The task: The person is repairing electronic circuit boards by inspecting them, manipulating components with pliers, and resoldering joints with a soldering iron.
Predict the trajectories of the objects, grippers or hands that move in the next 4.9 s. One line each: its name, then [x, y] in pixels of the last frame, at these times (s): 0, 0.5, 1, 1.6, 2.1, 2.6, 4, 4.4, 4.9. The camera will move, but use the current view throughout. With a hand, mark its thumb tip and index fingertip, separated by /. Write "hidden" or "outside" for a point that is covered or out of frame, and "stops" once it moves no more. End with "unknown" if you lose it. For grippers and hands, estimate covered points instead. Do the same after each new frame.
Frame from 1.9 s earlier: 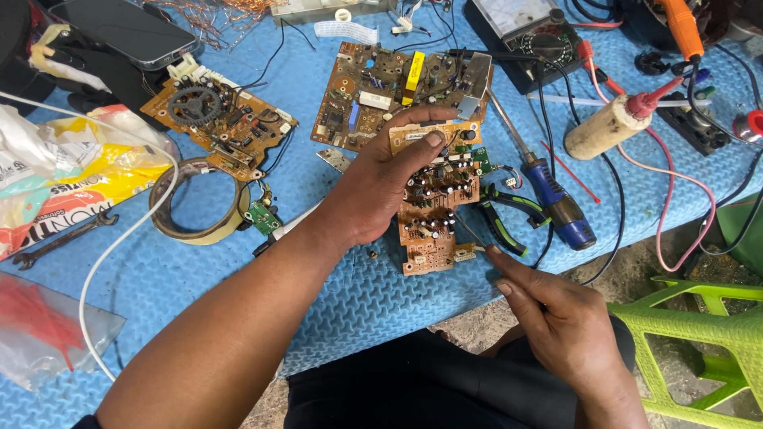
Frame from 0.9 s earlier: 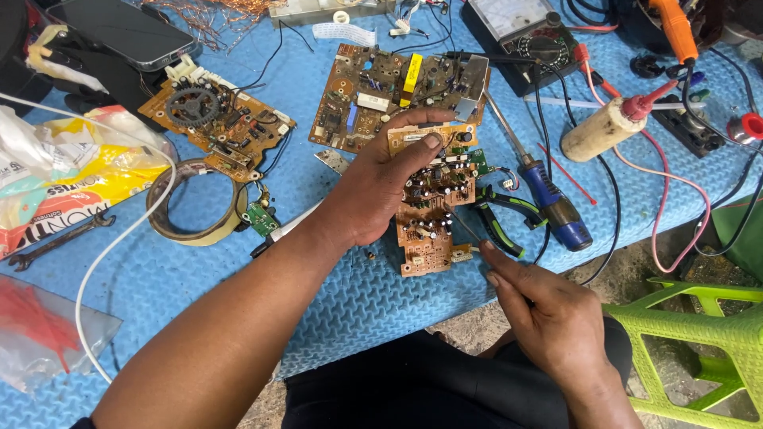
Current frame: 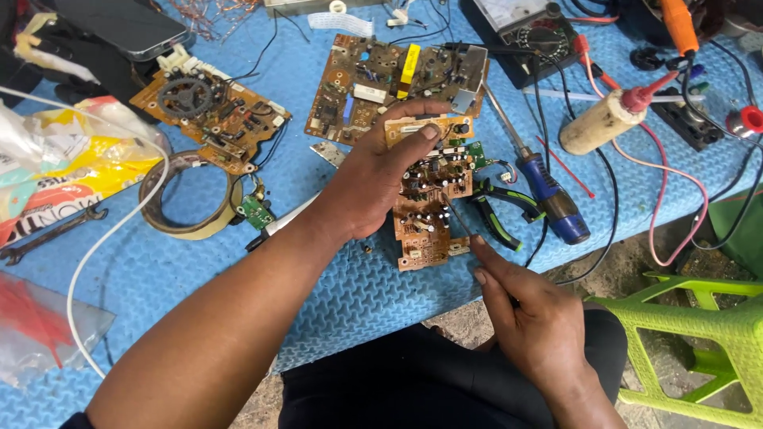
small screwdriver with dark amber handle: [477, 244] [486, 262] [468, 258] [462, 253] [458, 243] [459, 245] [456, 237] [458, 242] [459, 245]
left hand: [432, 136]/[444, 109] [424, 123]/[435, 92] [423, 123]/[435, 91] [423, 124]/[436, 91] stops
right hand: [482, 284]/[482, 244] [488, 295]/[491, 256] [470, 290]/[472, 247] [460, 289]/[463, 243] [455, 284]/[460, 237] [457, 290]/[461, 243] [452, 278]/[457, 232] stops

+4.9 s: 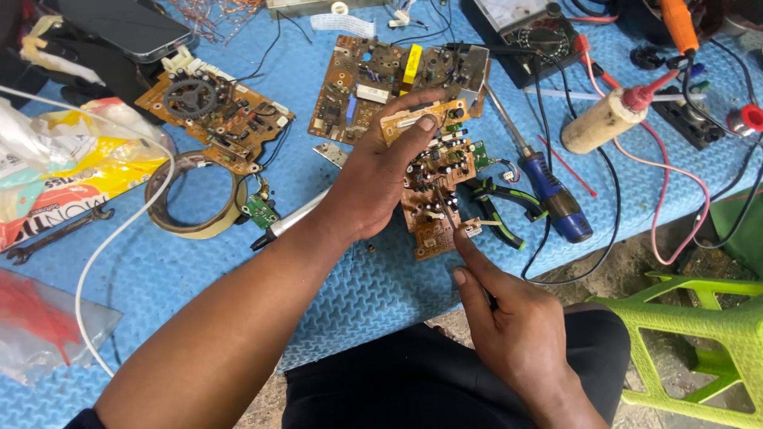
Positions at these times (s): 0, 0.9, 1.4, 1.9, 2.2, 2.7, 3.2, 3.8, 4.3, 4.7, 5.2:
small screwdriver with dark amber handle: [463, 243] [488, 260] [496, 267] [502, 266] [517, 261] [514, 252] stops
left hand: [431, 127]/[441, 96] [427, 127]/[434, 94] [430, 130]/[430, 94] [438, 141]/[436, 105] [438, 136]/[391, 106] [439, 138]/[382, 111] [440, 134]/[409, 102] [437, 133]/[389, 109] [438, 131]/[415, 109] [438, 131]/[389, 111] [439, 131]/[392, 110]
right hand: [459, 280]/[462, 234] [486, 288]/[491, 242] [495, 296]/[501, 252] [501, 296]/[507, 256] [514, 291]/[523, 250] [512, 280]/[521, 241] [508, 278]/[518, 238] [503, 280]/[517, 242] [502, 280]/[516, 243] [503, 279]/[516, 244] [508, 279]/[522, 241]

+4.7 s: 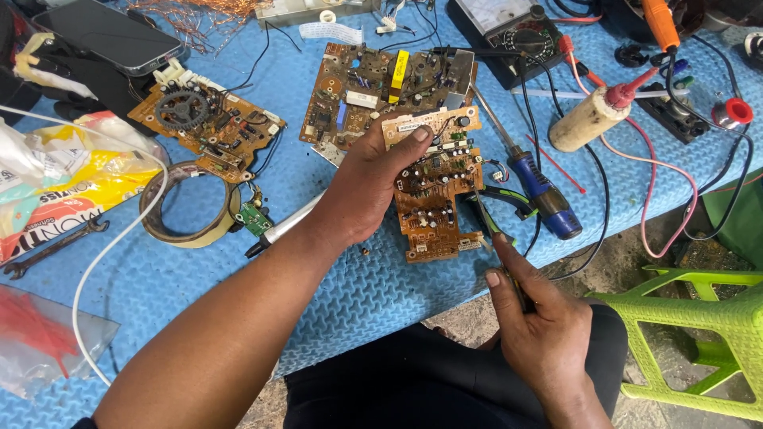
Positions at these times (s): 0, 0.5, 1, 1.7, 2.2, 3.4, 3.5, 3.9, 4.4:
left hand: [423, 135]/[378, 116] [424, 135]/[380, 114] [424, 135]/[396, 108] [424, 134]/[403, 111] [423, 134]/[420, 105] [423, 136]/[413, 104] [421, 135]/[395, 108] [423, 136]/[415, 104] [424, 135]/[423, 104]

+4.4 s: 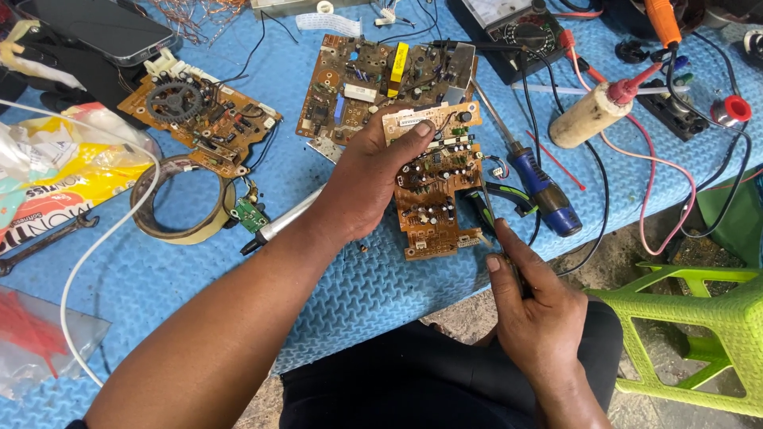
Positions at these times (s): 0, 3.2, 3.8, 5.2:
notched circuit board with brown top and green underside: [434, 180] [453, 186] [465, 188] [494, 184]
small screwdriver with dark amber handle: [498, 234] hidden [579, 202] [552, 283]
left hand: [425, 130]/[424, 98] [427, 166]/[409, 105] [444, 184]/[446, 116] [446, 190]/[462, 194]
right hand: [493, 269]/[507, 233] [477, 418]/outside [501, 214]/[522, 213] [520, 226]/[525, 219]

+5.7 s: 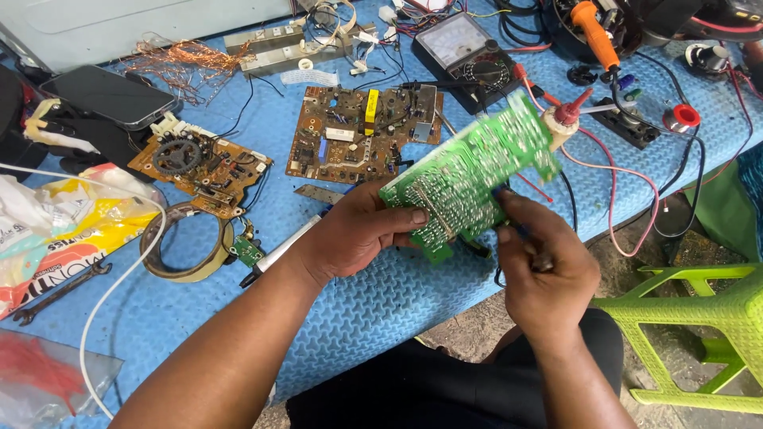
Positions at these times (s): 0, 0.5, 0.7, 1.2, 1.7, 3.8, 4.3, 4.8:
notched circuit board with brown top and green underside: [471, 179] [460, 151] [448, 166] [440, 170] [424, 171] [397, 143] [393, 158] [391, 170]
small screwdriver with dark amber handle: [534, 250] [551, 214] [552, 202] [539, 197] [531, 196] [430, 240] stops
red and black desoldering pump: [756, 66] [756, 66] [756, 66] [756, 66] [756, 66] [756, 66] [756, 66] outside
left hand: [421, 214]/[439, 194] [427, 217]/[441, 177] [435, 222]/[450, 191] [427, 217]/[442, 196] [405, 212]/[418, 197] [398, 189]/[403, 172] [394, 196]/[397, 186] [390, 205]/[387, 185]
right hand: [508, 228]/[511, 201] [488, 217]/[494, 205] [496, 211]/[498, 199] [490, 203]/[491, 192] [485, 202]/[491, 180] unknown

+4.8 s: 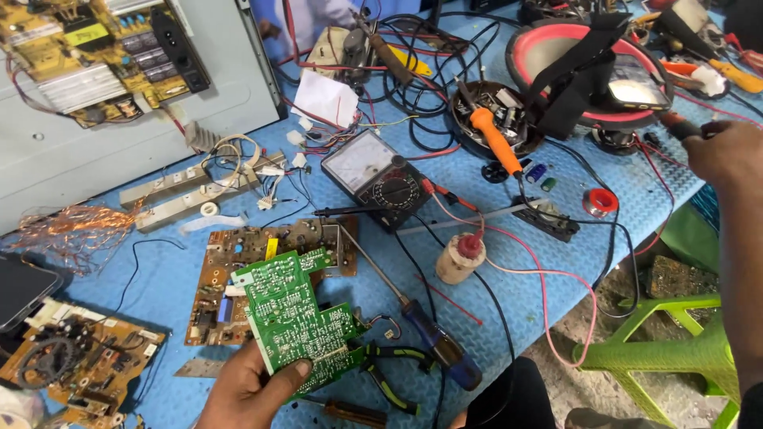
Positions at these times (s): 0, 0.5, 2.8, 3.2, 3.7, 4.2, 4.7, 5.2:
notched circuit board with brown top and green underside: [298, 322] [295, 320] outside outside outside stops
orange soldering iron: [485, 123] [485, 123] [605, 337] [532, 419] outside outside outside outside
red and black desoldering pump: [682, 127] hidden hidden hidden outside outside outside outside
left hand: [306, 357]/[308, 322] [304, 352]/[310, 318] outside outside outside outside outside outside
right hand: [688, 140]/[704, 134] [762, 91]/[756, 78] [671, 412]/[648, 401] outside outside outside outside outside

